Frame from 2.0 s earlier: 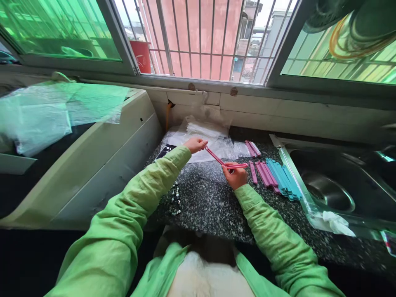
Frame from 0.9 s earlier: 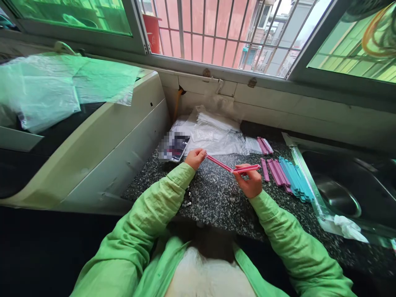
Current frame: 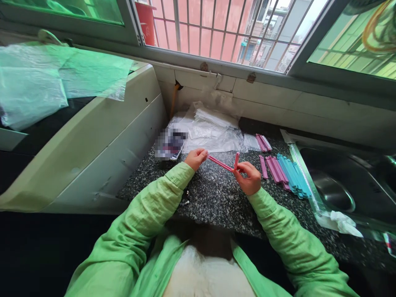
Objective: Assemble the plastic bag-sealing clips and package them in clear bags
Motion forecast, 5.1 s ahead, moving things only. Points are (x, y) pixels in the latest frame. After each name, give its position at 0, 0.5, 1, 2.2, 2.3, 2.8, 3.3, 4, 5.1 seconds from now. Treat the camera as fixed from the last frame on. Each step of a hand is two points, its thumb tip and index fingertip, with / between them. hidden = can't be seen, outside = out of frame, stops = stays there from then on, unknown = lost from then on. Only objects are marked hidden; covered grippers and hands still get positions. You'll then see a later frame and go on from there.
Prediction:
right hand: (233, 169)/(233, 168) (231, 170)/(230, 167) (229, 170)/(227, 168) (227, 172)/(226, 170) (226, 172)/(226, 170) (226, 173)/(226, 172) (225, 173)/(226, 173) (225, 172)/(226, 172) (224, 174)/(224, 175)

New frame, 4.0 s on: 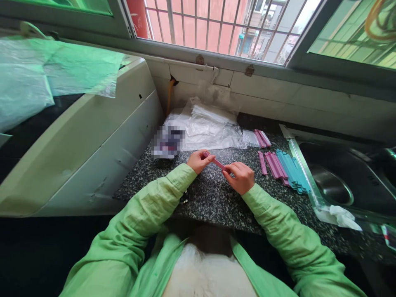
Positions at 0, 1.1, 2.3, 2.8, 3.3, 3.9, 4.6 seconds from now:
pink sealing clip: (217, 163) (217, 164) (216, 164) (217, 164) (220, 162) (242, 158) (267, 161)
left hand: (217, 156)/(210, 159) (219, 160)/(211, 160) (218, 158)/(207, 160) (216, 156)/(206, 160) (218, 152)/(212, 157) (241, 146)/(235, 149) (265, 149)/(259, 149)
right hand: (223, 170)/(224, 169) (222, 171)/(222, 172) (221, 171)/(222, 171) (221, 171)/(221, 168) (225, 169)/(224, 169) (244, 165)/(243, 167) (267, 167)/(267, 168)

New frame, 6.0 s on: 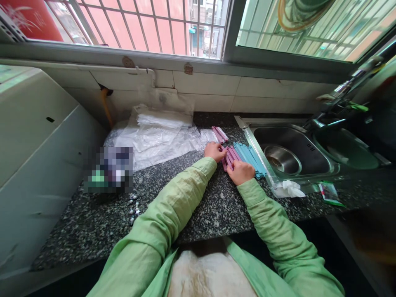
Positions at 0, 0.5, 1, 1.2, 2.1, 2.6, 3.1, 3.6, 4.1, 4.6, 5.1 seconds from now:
pink sealing clip: (218, 134) (218, 134) (218, 135) (219, 136) (218, 137) (210, 138) (189, 153) (174, 168) (174, 173) stops
small clear plastic bag: (208, 135) (208, 135) (213, 141) (214, 141) (213, 140) (202, 144) (183, 163) (169, 178) (168, 182) stops
left hand: (226, 150)/(222, 150) (226, 151)/(221, 149) (215, 130)/(213, 131) (213, 127)/(209, 126) (215, 126)/(211, 126) (205, 127)/(200, 125) (180, 144)/(174, 141) (164, 164)/(158, 162) (163, 169)/(156, 169) (160, 168)/(152, 175) (160, 168)/(155, 175)
right hand: (229, 165)/(232, 166) (228, 166)/(232, 167) (224, 143)/(228, 143) (221, 138)/(225, 138) (221, 139)/(224, 139) (211, 143)/(215, 143) (190, 161)/(195, 160) (179, 178)/(184, 178) (179, 181)/(184, 182) (178, 180)/(183, 181) (176, 179)/(180, 175)

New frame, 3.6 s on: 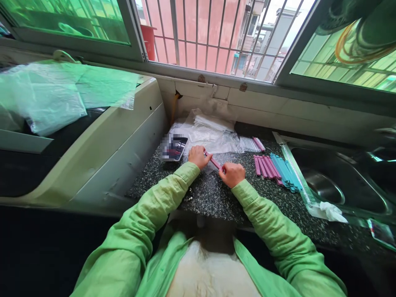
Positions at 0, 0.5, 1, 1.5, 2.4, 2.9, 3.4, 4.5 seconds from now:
left hand: (211, 155)/(205, 153) (209, 158)/(203, 157) (208, 157)/(201, 161) (209, 156)/(205, 160) (215, 153)/(210, 164) stops

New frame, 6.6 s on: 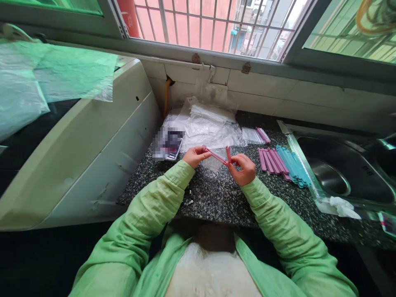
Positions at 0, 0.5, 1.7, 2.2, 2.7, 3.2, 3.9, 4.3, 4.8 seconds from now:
pink sealing clip: (222, 158) (227, 159) (232, 159) (231, 160) (231, 161) (240, 158) (235, 163) stops
small clear plastic bag: (212, 163) (212, 160) (211, 159) (212, 160) (213, 161) (220, 153) (219, 113) (215, 117) (215, 114)
left hand: (215, 154)/(210, 154) (211, 151)/(207, 151) (210, 149)/(205, 150) (211, 150)/(208, 151) (213, 152)/(209, 153) (226, 139)/(219, 143) (220, 100)/(219, 105) (209, 110)/(210, 110) (210, 105)/(207, 106)
right hand: (228, 161)/(229, 162) (232, 160)/(233, 161) (230, 161)/(232, 157) (229, 161)/(230, 160) (228, 163)/(229, 162) (238, 158)/(238, 159) (235, 163)/(235, 164) stops

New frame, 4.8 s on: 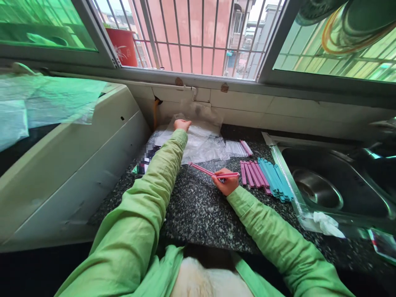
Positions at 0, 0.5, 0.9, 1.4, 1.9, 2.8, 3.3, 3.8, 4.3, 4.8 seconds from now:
pink sealing clip: (215, 175) (217, 176) (213, 180) (212, 180) (212, 178) (205, 177) (204, 177) (200, 176) stops
left hand: (192, 122)/(190, 123) (192, 154)/(187, 161) (188, 162)/(186, 170) (186, 164)/(183, 171) (185, 163)/(182, 170) (187, 165)/(183, 172) (188, 166)/(184, 173) stops
right hand: (213, 176)/(214, 177) (215, 177)/(216, 177) (211, 182)/(212, 182) (211, 181)/(211, 179) (215, 180)/(214, 179) (213, 180)/(214, 180) (212, 181)/(212, 179) (211, 183)/(210, 181) stops

